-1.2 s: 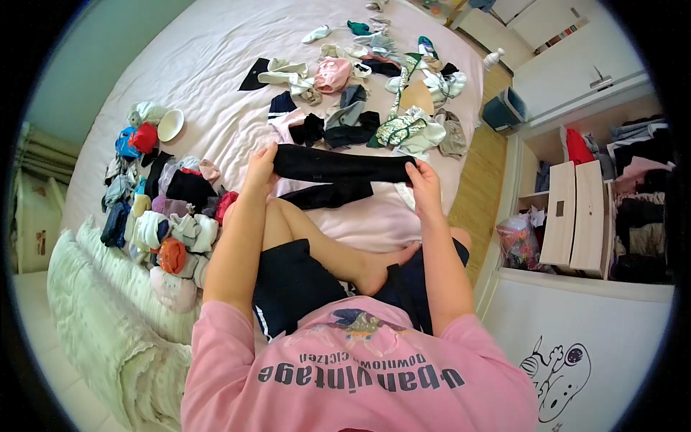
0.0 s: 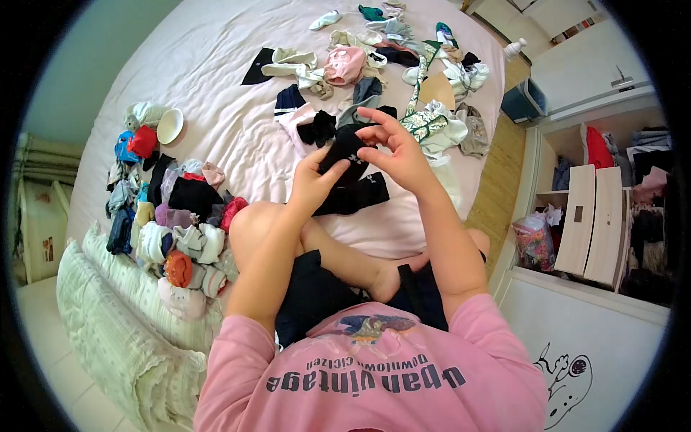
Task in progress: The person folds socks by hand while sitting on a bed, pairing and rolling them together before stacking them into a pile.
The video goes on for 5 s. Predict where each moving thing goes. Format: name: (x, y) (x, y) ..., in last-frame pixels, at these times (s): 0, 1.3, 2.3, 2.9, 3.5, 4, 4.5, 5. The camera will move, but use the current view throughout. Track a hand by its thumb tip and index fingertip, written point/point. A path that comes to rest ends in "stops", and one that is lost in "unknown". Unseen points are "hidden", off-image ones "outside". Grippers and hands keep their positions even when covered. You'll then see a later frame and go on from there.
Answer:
black sock with white logo: (347, 154) (341, 169) (338, 181) stops
black sock with white logo: (348, 199) (348, 199) (409, 248) (396, 245) (354, 244) (319, 233) (316, 229) (322, 227)
left hand: (348, 165)/(346, 154) (291, 165)/(285, 162) (408, 247)/(411, 219) (383, 267)/(382, 252) (337, 254)/(334, 248) (273, 254)/(261, 204) (271, 235)/(269, 205) (271, 242)/(260, 206)
right hand: (361, 156)/(360, 118) (404, 147)/(400, 156) (440, 224)/(444, 205) (417, 247)/(417, 240) (368, 266)/(363, 234) (378, 234)/(376, 230) (372, 257)/(370, 239) (386, 245)/(389, 237)

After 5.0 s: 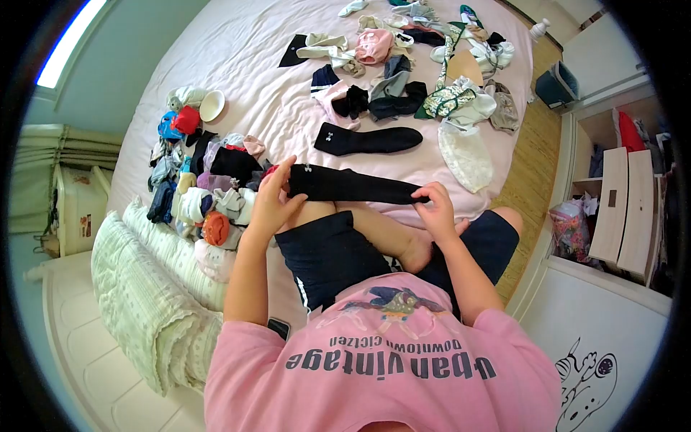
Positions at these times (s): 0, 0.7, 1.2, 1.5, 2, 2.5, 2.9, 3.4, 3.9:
black sock with white logo: (353, 186) (355, 193) (382, 143) (376, 147) (411, 116) (478, 146) (474, 152) (444, 209) (442, 253)
left hand: (304, 194)/(294, 159) (283, 186)/(280, 177) (338, 126)/(326, 129) (332, 130)/(322, 129) (409, 134)/(404, 91) (502, 157)/(508, 145) (493, 157)/(499, 148) (464, 221)/(463, 211) (455, 259)/(464, 254)
right hand: (415, 205)/(417, 196) (423, 200)/(427, 195) (436, 129)/(436, 132) (415, 132)/(420, 132) (411, 95)/(415, 74) (525, 136)/(521, 85) (532, 173)/(539, 121) (487, 240)/(502, 206) (483, 274)/(481, 262)

